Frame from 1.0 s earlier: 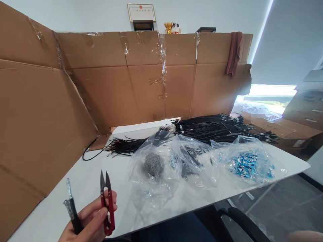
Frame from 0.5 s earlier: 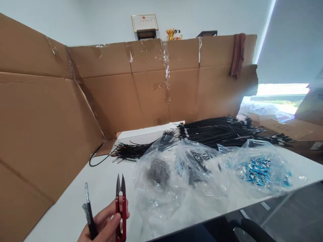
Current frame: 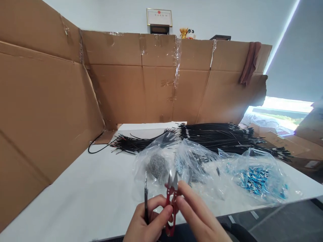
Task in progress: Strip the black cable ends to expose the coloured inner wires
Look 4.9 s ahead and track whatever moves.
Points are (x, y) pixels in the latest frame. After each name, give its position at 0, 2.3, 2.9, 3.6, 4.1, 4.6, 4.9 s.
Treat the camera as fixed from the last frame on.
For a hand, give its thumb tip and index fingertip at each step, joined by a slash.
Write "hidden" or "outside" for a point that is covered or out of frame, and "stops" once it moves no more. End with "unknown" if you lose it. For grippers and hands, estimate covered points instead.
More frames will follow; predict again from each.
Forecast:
black cable with stripped ends: (146, 210) (167, 205) (170, 202) (164, 187) (164, 188) (161, 188) (159, 189)
red thread snips: (172, 203) (189, 191) (189, 189) (179, 174) (181, 186) (180, 183) (178, 184)
right hand: (179, 196)/(168, 188) (173, 193)/(170, 196) (170, 188)/(176, 197) (173, 169)/(165, 179) (171, 190)/(169, 186) (170, 187)/(169, 182) (170, 189)/(168, 183)

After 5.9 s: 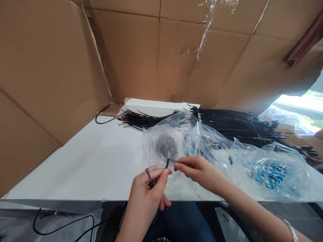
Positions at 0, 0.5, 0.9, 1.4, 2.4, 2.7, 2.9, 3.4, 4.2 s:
black cable with stripped ends: (167, 166) (167, 165) (162, 163) (163, 161) (178, 168) (176, 166) (173, 165) (165, 166) (172, 162)
red thread snips: (182, 165) (181, 164) (177, 161) (180, 158) (198, 169) (194, 163) (190, 160) (178, 158) (185, 160)
left hand: (170, 169)/(176, 176) (172, 166)/(174, 177) (167, 161)/(170, 172) (166, 162)/(168, 166) (181, 172)/(185, 172) (177, 170)/(182, 172) (174, 168)/(179, 169) (168, 158)/(170, 174) (172, 164)/(173, 160)
right hand: (174, 164)/(178, 177) (173, 162)/(179, 173) (169, 158)/(177, 170) (174, 153)/(178, 166) (192, 175)/(191, 178) (188, 168)/(186, 168) (183, 164)/(189, 171) (172, 157)/(178, 166) (179, 156)/(185, 170)

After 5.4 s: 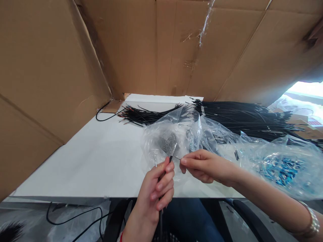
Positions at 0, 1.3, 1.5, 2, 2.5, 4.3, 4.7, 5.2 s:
black cable with stripped ends: (169, 163) (179, 166) (179, 161) (175, 171) (176, 162) hidden (175, 158) (177, 164)
red thread snips: (184, 162) (198, 149) (196, 149) (195, 153) (195, 152) (312, 161) (220, 177) (203, 156)
left hand: (169, 158)/(170, 172) (179, 164)/(181, 176) (181, 161)/(185, 172) (182, 167)/(184, 168) (177, 159)/(183, 169) unknown
right hand: (179, 160)/(185, 173) (182, 153)/(183, 157) (181, 150)/(185, 157) (179, 153)/(188, 163) (178, 155)/(184, 161) (291, 154)/(297, 168) (207, 175)/(213, 185) (181, 156)/(181, 158)

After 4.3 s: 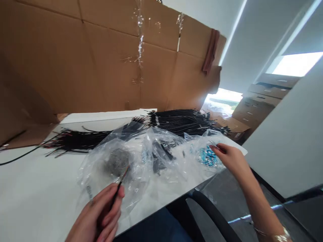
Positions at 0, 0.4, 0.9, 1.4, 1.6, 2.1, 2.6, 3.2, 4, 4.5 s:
black cable with stripped ends: hidden (117, 190) (114, 200) (115, 202) (117, 201) (113, 207) (121, 209) (110, 209) (103, 218) (113, 210)
red thread snips: (218, 149) (156, 193) (138, 179) (140, 181) (140, 180) (138, 172) (121, 182) (135, 172) (134, 176) (135, 173)
right hand: (209, 148)/(215, 156) (143, 198)/(153, 205) (114, 189)/(119, 189) (118, 189)/(122, 192) (119, 188)/(125, 191) (121, 180)/(127, 181) (112, 191)/(125, 193) (111, 183)/(121, 184) (112, 184)/(115, 186) (110, 183)/(117, 186)

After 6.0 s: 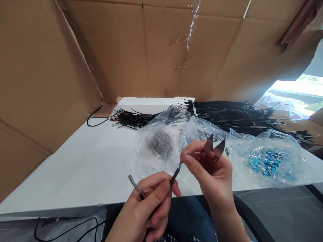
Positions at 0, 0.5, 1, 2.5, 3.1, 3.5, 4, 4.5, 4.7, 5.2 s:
black cable with stripped ends: (174, 177) (177, 179) (177, 178) (179, 186) (177, 179) (176, 176) (166, 169) stops
red thread snips: (210, 156) (209, 154) (212, 157) (212, 157) (214, 179) (213, 178) (205, 167) (186, 180) stops
left hand: (169, 177)/(178, 195) (175, 192)/(182, 176) (173, 191)/(180, 175) (176, 189)/(186, 212) (180, 188)/(185, 180) (170, 190)/(182, 176) (167, 176)/(172, 169) (167, 179)/(173, 169) (168, 179)/(173, 169) (165, 180)/(170, 168)
right hand: (181, 154)/(184, 158) (186, 157)/(189, 160) (184, 164)/(188, 158) (182, 163)/(185, 157) (181, 169)/(184, 172) (184, 168)/(186, 182) (199, 159)/(192, 174) (174, 184)/(177, 204) (175, 184)/(182, 206) (173, 181)/(183, 204)

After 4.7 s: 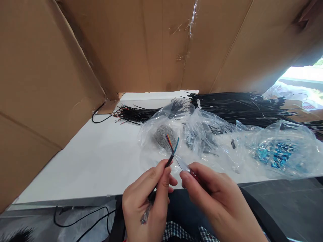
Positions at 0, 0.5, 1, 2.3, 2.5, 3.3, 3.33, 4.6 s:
black cable with stripped ends: (169, 162) (168, 163) (169, 162) (165, 168) (164, 170) (174, 165) (174, 165) (171, 174)
red thread snips: (190, 173) (189, 172) (188, 172) (196, 151) (195, 151) (198, 143) (199, 143) (204, 153)
left hand: (172, 171)/(177, 161) (169, 172)/(173, 159) (163, 176)/(166, 161) (161, 167)/(166, 183) (160, 169)/(165, 185) (169, 181)/(175, 169) (171, 180)/(176, 170) (168, 173)/(175, 195)
right hand: (179, 175)/(187, 197) (178, 173)/(188, 195) (176, 171)/(190, 193) (173, 160)/(172, 155) (173, 163)/(174, 165) (179, 150)/(197, 159) (180, 150)/(197, 159) (180, 165)/(185, 168)

